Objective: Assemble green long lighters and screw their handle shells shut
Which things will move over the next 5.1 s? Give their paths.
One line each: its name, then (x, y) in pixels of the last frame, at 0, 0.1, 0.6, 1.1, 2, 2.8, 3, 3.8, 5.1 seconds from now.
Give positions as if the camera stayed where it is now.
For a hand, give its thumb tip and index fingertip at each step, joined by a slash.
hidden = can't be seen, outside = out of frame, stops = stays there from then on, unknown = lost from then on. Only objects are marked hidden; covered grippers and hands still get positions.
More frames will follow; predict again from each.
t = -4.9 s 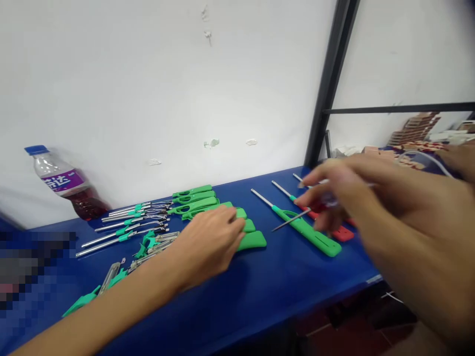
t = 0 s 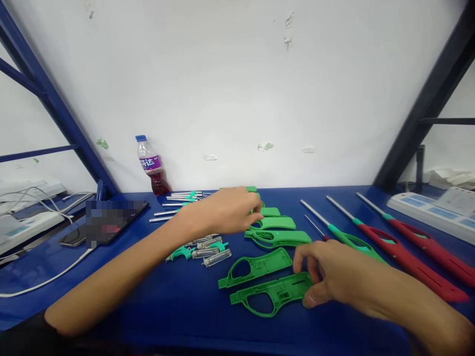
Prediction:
green handle shell base half: (275, 294) (272, 293) (271, 290) (272, 290) (257, 316) (262, 305) (262, 306) (259, 306) (258, 312)
metal nozzle tube with teal collar and wires: (175, 218) (175, 218) (175, 218) (181, 217) (189, 297) (196, 303) stops
left hand: (259, 217)/(252, 222) (236, 205)/(230, 210) (182, 211)/(182, 204) (178, 219)/(178, 212) (173, 302)/(179, 301) (185, 303)/(196, 298) (184, 303)/(198, 295) (194, 309)/(216, 304) (196, 310)/(213, 314)
right hand: (315, 307)/(299, 280) (312, 306)/(297, 281) (307, 301)/(295, 278) (309, 305)/(296, 279) (281, 315)/(278, 298) (281, 305)/(280, 290) (281, 304)/(281, 289) (282, 304)/(282, 286) (264, 298)/(269, 312)

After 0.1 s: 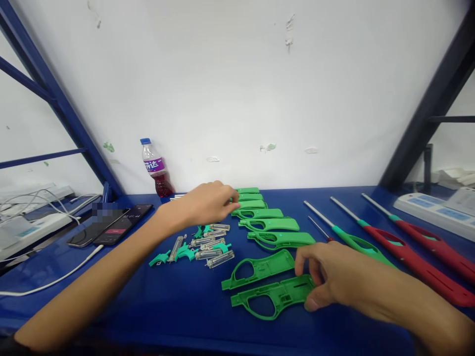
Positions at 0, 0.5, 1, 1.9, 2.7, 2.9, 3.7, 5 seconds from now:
green handle shell base half: (276, 296) (275, 292) (275, 293) (261, 319) (265, 308) (265, 308) (263, 308) (261, 315)
metal nozzle tube with teal collar and wires: (186, 217) (186, 217) (184, 219) (193, 298) (200, 304) stops
left hand: (238, 207)/(233, 212) (186, 213)/(185, 206) (182, 221)/(182, 214) (177, 302)/(183, 302) (189, 304)/(200, 300) (188, 304)/(202, 297) (198, 310)/(220, 305) (200, 311)/(216, 315)
right hand: (317, 310)/(301, 284) (312, 304)/(299, 281) (314, 308)/(300, 282) (285, 318)/(282, 301) (285, 307)/(283, 292) (285, 307)/(285, 292) (286, 307)/(285, 289) (268, 300)/(273, 315)

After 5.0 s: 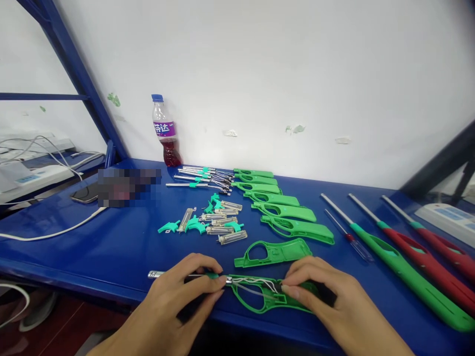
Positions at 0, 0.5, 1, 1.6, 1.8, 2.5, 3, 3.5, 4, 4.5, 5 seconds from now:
left hand: (213, 284)/(231, 290) (213, 285)/(228, 290) (213, 284)/(227, 288) (213, 285)/(229, 289) (214, 282)/(229, 287) (245, 285)/(268, 272) (240, 280)/(266, 278) (222, 279)/(232, 270) (222, 282)/(230, 293) stops
right hand: (281, 283)/(284, 297) (285, 287)/(285, 293) (289, 283)/(288, 295) (284, 296)/(286, 303) (287, 295)/(290, 305) (284, 302)/(286, 308) (285, 300)/(285, 304) (285, 300)/(285, 305) (285, 298)/(285, 303) stops

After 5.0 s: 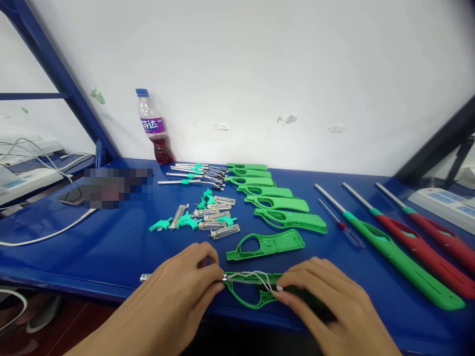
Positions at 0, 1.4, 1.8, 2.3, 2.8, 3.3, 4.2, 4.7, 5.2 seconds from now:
metal nozzle tube with teal collar and wires: (210, 277) (212, 270) stops
left hand: (216, 278)/(223, 290) (215, 275)/(238, 280) (224, 273)/(237, 280) (239, 274)/(240, 282) (234, 271)/(242, 281) (242, 273)/(244, 273) (242, 272)/(244, 277) (243, 272)/(245, 277) (244, 270)/(246, 273)
right hand: (278, 288)/(279, 294) (279, 290)/(278, 297) (278, 289)/(276, 295) (277, 287)/(273, 290) (277, 292)/(266, 285) (280, 289)/(260, 272) (280, 286)/(262, 274) (282, 284)/(269, 285) (282, 288)/(275, 292)

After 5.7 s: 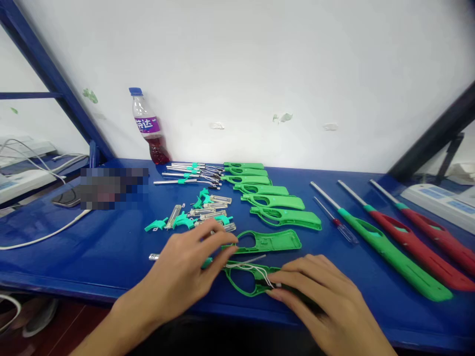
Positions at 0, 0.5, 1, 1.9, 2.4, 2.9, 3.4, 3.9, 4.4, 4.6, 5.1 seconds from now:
teal plastic trigger: hidden hidden hidden (193, 222) (246, 284) (255, 280) (258, 277) stops
left hand: (231, 244)/(239, 242) (213, 217)/(220, 215) (214, 213)/(219, 215) (201, 217)/(201, 219) (212, 276)/(242, 279) (231, 274)/(248, 280) (238, 268)/(253, 273) (237, 268)/(253, 273) (223, 265)/(258, 265) (225, 264)/(257, 263) (233, 270)/(258, 263)
right hand: (272, 286)/(266, 283) (271, 288)/(272, 286) (272, 286)/(270, 285) (274, 284)/(269, 285) (276, 283)/(268, 285) (273, 283)/(268, 286) (274, 282)/(271, 281) (276, 278)/(274, 284) (276, 283)/(274, 287) stops

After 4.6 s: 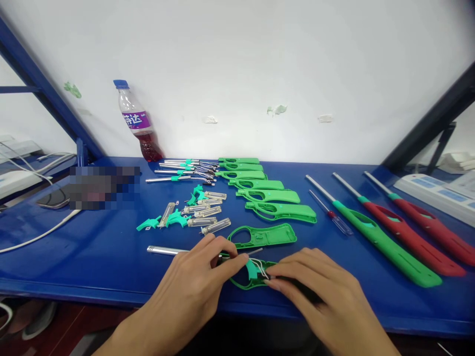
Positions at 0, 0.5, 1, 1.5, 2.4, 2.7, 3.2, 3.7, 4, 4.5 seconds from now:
left hand: (219, 261)/(252, 259) (227, 267)/(252, 259) (234, 269)/(247, 268) (239, 278)/(249, 270) (239, 279)/(248, 272) (239, 277)/(248, 269) (240, 278)/(250, 268) (239, 278)/(249, 266) (239, 278)/(248, 272) (219, 257)/(234, 247)

